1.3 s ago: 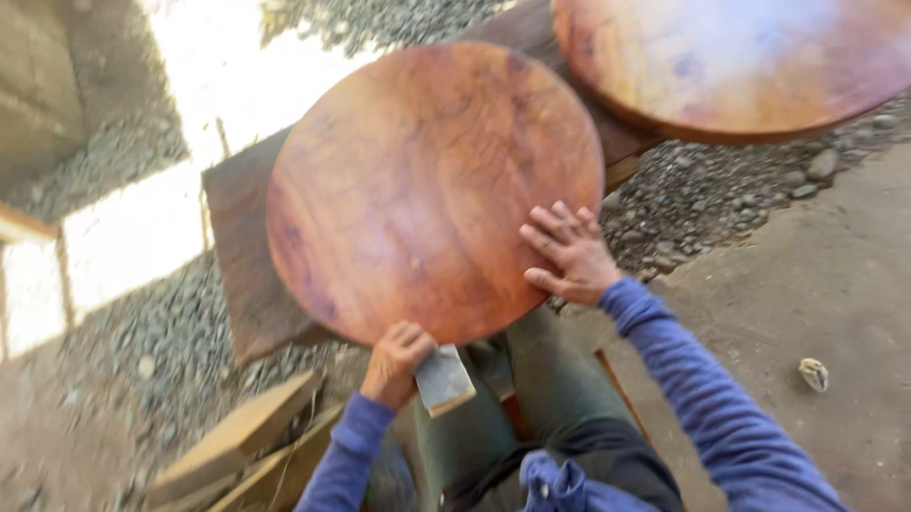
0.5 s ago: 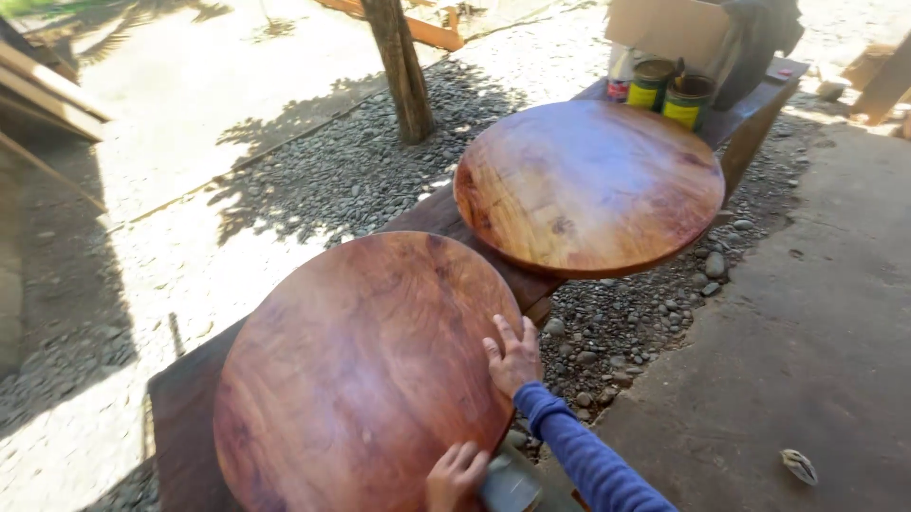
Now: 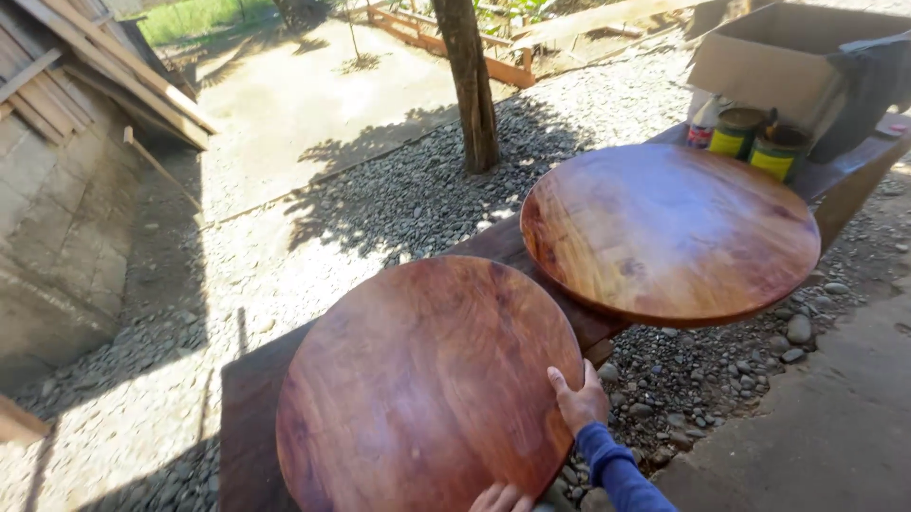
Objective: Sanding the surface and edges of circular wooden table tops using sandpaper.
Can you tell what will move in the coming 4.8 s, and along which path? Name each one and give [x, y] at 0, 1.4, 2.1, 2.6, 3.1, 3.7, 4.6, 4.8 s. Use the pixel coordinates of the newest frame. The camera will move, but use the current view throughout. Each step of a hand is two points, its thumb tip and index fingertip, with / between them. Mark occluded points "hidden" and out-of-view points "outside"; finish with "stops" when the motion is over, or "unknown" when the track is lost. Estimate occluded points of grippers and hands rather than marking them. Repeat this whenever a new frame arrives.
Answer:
folded gray sandpaper: hidden outside outside outside outside outside [608, 404] [579, 330]
left hand: [532, 501]/[532, 501] outside outside outside outside outside [579, 387]/[577, 387] [566, 340]/[561, 343]
right hand: [550, 369]/[580, 358] [559, 368]/[578, 375] [564, 369]/[579, 376] [559, 366]/[576, 374] [563, 365]/[579, 376] [661, 508]/outside outside outside

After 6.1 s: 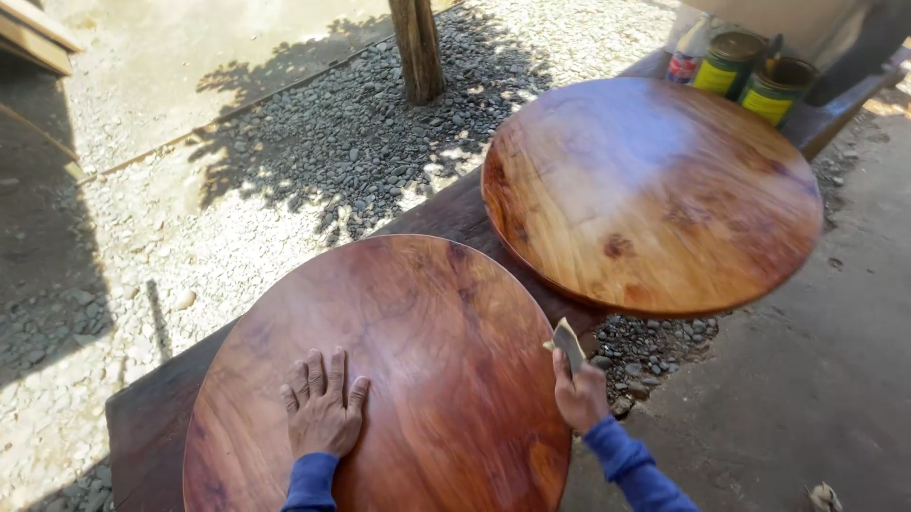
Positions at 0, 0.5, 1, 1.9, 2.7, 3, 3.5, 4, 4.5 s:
folded gray sandpaper: [568, 346] [467, 268] [475, 311] [451, 244] [426, 266] [413, 261] [418, 282] [490, 495] [492, 511]
left hand: [363, 380]/[335, 349] [370, 370]/[342, 338] [362, 372]/[340, 346] [258, 429]/[214, 422] [265, 425]/[221, 415] [269, 423]/[226, 415] [260, 419]/[218, 408] [318, 454]/[276, 424] outside
right hand: [558, 351]/[552, 342] [475, 278]/[472, 248] [473, 323]/[474, 290] [452, 258]/[451, 236] [428, 275]/[422, 254] [417, 267]/[414, 246] [421, 296]/[415, 270] outside/[486, 491] [503, 493]/[485, 491]

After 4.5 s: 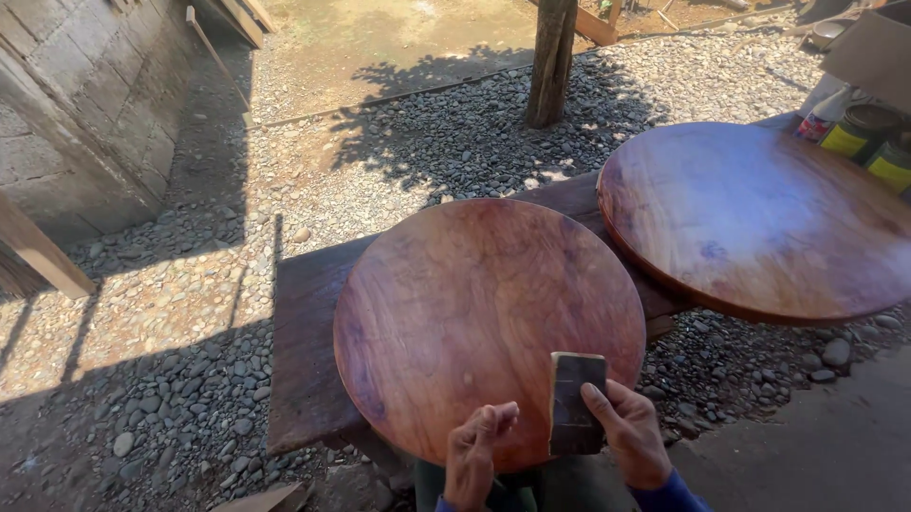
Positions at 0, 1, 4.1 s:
folded gray sandpaper: [576, 402] [436, 397] [552, 381]
left hand: [500, 416]/[523, 415] [452, 397]/[444, 384] [601, 438]/[593, 411]
right hand: [591, 389]/[573, 388] [530, 379]/[534, 337] unknown

